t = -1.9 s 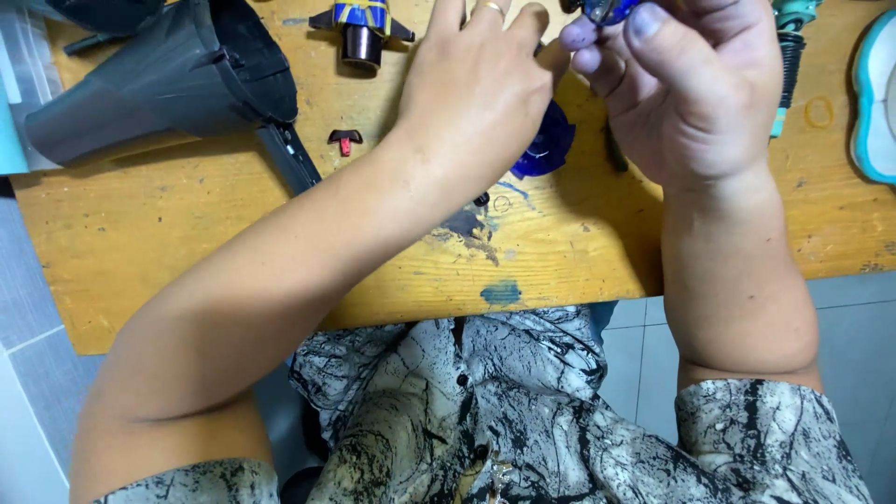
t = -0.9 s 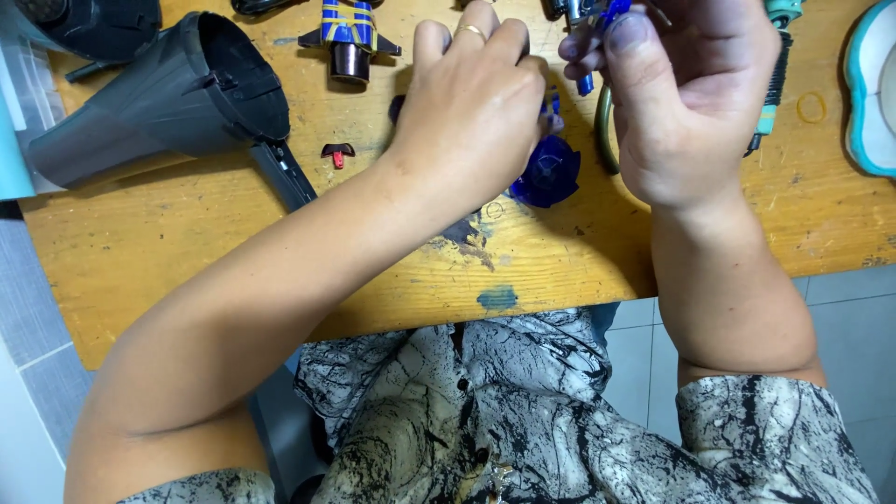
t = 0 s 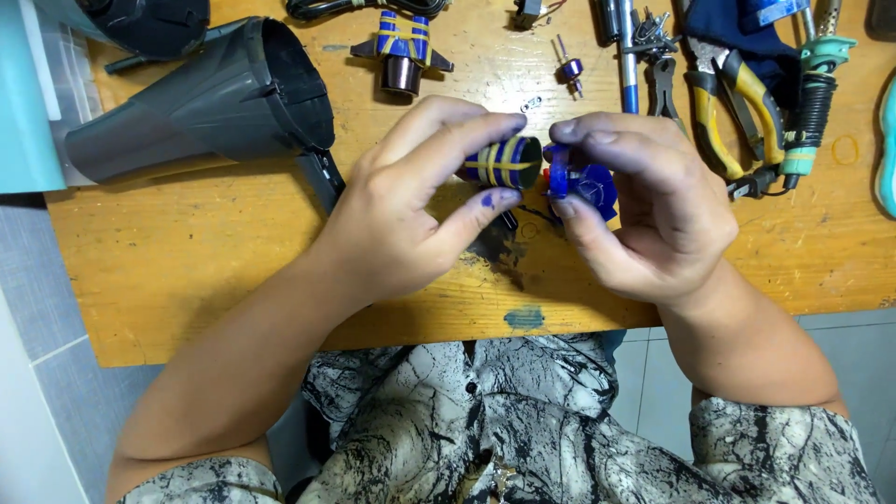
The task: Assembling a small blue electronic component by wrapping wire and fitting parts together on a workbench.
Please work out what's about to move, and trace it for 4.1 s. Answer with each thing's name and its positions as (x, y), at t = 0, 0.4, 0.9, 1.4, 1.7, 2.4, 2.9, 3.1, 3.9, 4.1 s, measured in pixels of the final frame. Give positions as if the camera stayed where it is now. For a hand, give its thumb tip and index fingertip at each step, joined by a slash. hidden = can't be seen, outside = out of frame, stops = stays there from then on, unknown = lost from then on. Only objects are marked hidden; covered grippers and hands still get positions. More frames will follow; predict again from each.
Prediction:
blue cylindrical motor housing with yellow bands: (501, 162) (505, 169) (506, 174) (508, 177) (508, 177) (521, 199) (520, 214) (520, 215) (511, 185) (509, 185)
blue round end cap with metal terminals: (559, 172) (547, 170) (547, 173) (546, 176) (540, 179) (525, 162) (527, 181) (529, 183) (538, 176) (539, 177)
left hand: (509, 194)/(514, 118) (515, 199)/(517, 126) (514, 201)/(516, 132) (515, 201)/(518, 136) (506, 197)/(516, 136) (497, 203)/(541, 133) (494, 213)/(547, 150) (499, 214)/(549, 156) (517, 216)/(528, 161) (517, 219)/(530, 154)
right hand: (564, 194)/(597, 139) (554, 190)/(568, 149) (552, 196)/(570, 146) (550, 199)/(564, 147) (547, 204)/(553, 156) (547, 216)/(564, 163) (557, 222)/(556, 176) (565, 207)/(554, 179) (564, 201)/(564, 180) (553, 197)/(562, 179)

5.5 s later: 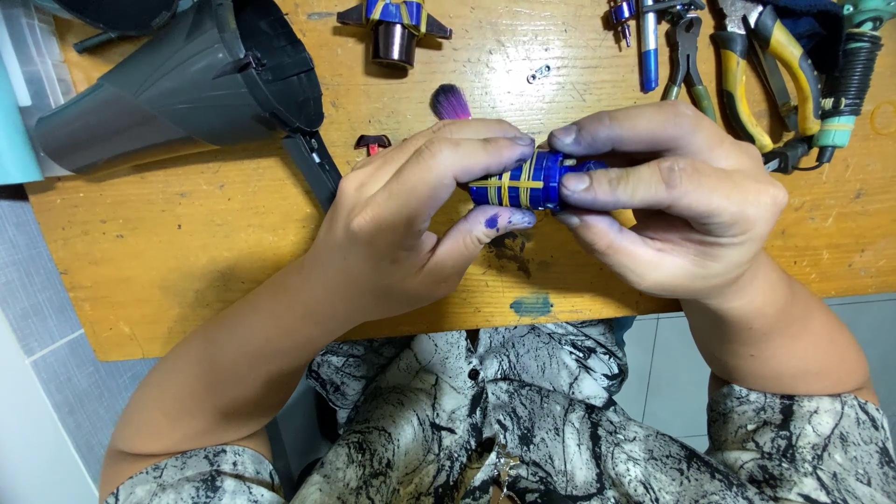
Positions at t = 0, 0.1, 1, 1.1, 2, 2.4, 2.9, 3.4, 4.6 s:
blue cylindrical motor housing with yellow bands: (508, 183) (508, 184) (507, 193) (507, 194) (497, 156) (502, 169) (513, 187) (521, 208) (510, 188)
blue round end cap with metal terminals: (553, 182) (553, 182) (548, 190) (549, 190) (514, 178) (518, 204) (527, 221) (530, 231) (528, 221)
left hand: (514, 206)/(516, 151) (517, 208)/(518, 151) (502, 217)/(521, 166) (502, 215)/(523, 167) (512, 185)/(513, 122) (532, 218)/(498, 115) (518, 223)/(511, 135) (490, 199)/(536, 156) (532, 232)/(509, 133)
right hand: (566, 209)/(574, 184) (559, 207)/(574, 186) (554, 211)/(566, 193) (553, 211)/(563, 196) (509, 189)/(560, 181) (529, 228)/(579, 161) (536, 236)/(554, 177) (542, 226)/(553, 191) (551, 215)/(558, 187)

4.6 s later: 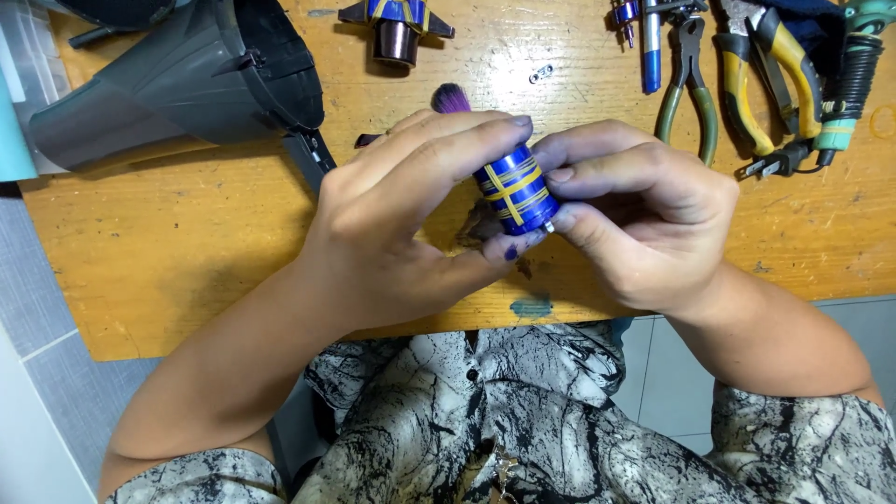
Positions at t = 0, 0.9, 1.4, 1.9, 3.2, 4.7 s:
blue cylindrical motor housing with yellow bands: (514, 186) (521, 185) (505, 155) (520, 148) (535, 203) (525, 174)
blue round end cap with metal terminals: (532, 220) (537, 228) (527, 193) (550, 180) (583, 213) (565, 178)
left hand: (537, 230)/(515, 131) (537, 232)/(518, 117) (536, 214)/(488, 75) (513, 199)/(508, 87) (513, 234)/(526, 153) (516, 197)/(516, 132)
right hand: (555, 214)/(562, 186) (568, 228)/(574, 208) (547, 210)/(561, 173) (541, 202)/(584, 148) (551, 227)/(593, 175) (539, 208)/(573, 142)

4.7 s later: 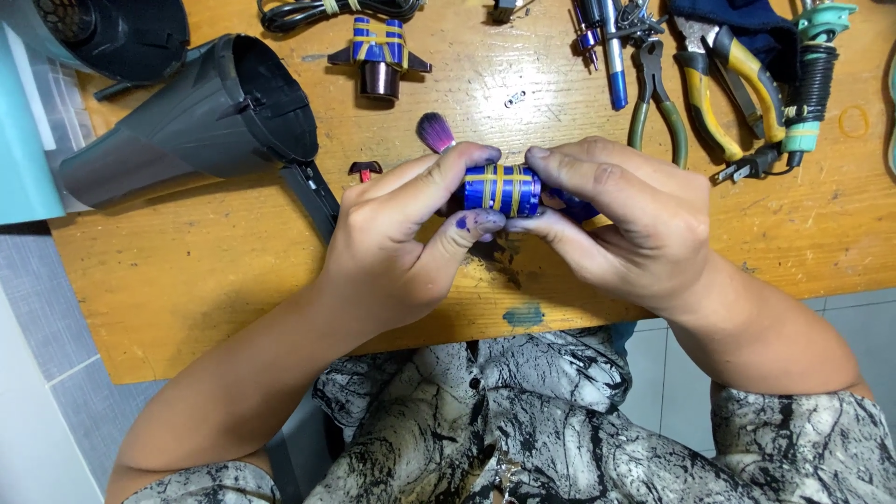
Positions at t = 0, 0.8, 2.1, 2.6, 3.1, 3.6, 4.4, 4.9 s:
blue cylindrical motor housing with yellow bands: (497, 190) (495, 189) (488, 244) (490, 239) (491, 264) (495, 247) (496, 217) (491, 210)
blue round end cap with metal terminals: (533, 192) (529, 191) (509, 272) (509, 268) (510, 287) (512, 270) (512, 252) (506, 243)
left hand: (489, 212)/(486, 153) (484, 207)/(486, 151) (528, 290)/(498, 187) (519, 278)/(495, 184) (512, 295)/(504, 216) (506, 289)/(511, 189) (507, 269)/(502, 155) (502, 260)/(502, 157)
right hand: (513, 221)/(538, 160) (524, 218)/(533, 162) (532, 294)/(519, 208) (528, 257)/(516, 219) (526, 278)/(520, 247) (531, 263)/(532, 225) (536, 252)/(549, 215) (531, 239)/(543, 225)

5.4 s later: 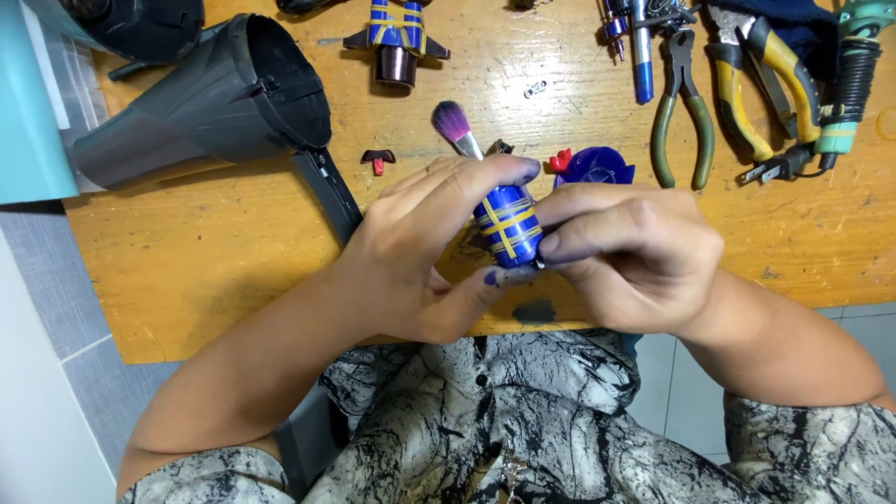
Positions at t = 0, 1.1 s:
blue cylindrical motor housing with yellow bands: (508, 224) (498, 160)
blue round end cap with metal terminals: (522, 258) (536, 174)
left hand: (510, 271)/(525, 171) (498, 180)/(519, 123)
right hand: (552, 249)/(554, 243) (537, 204)/(559, 138)

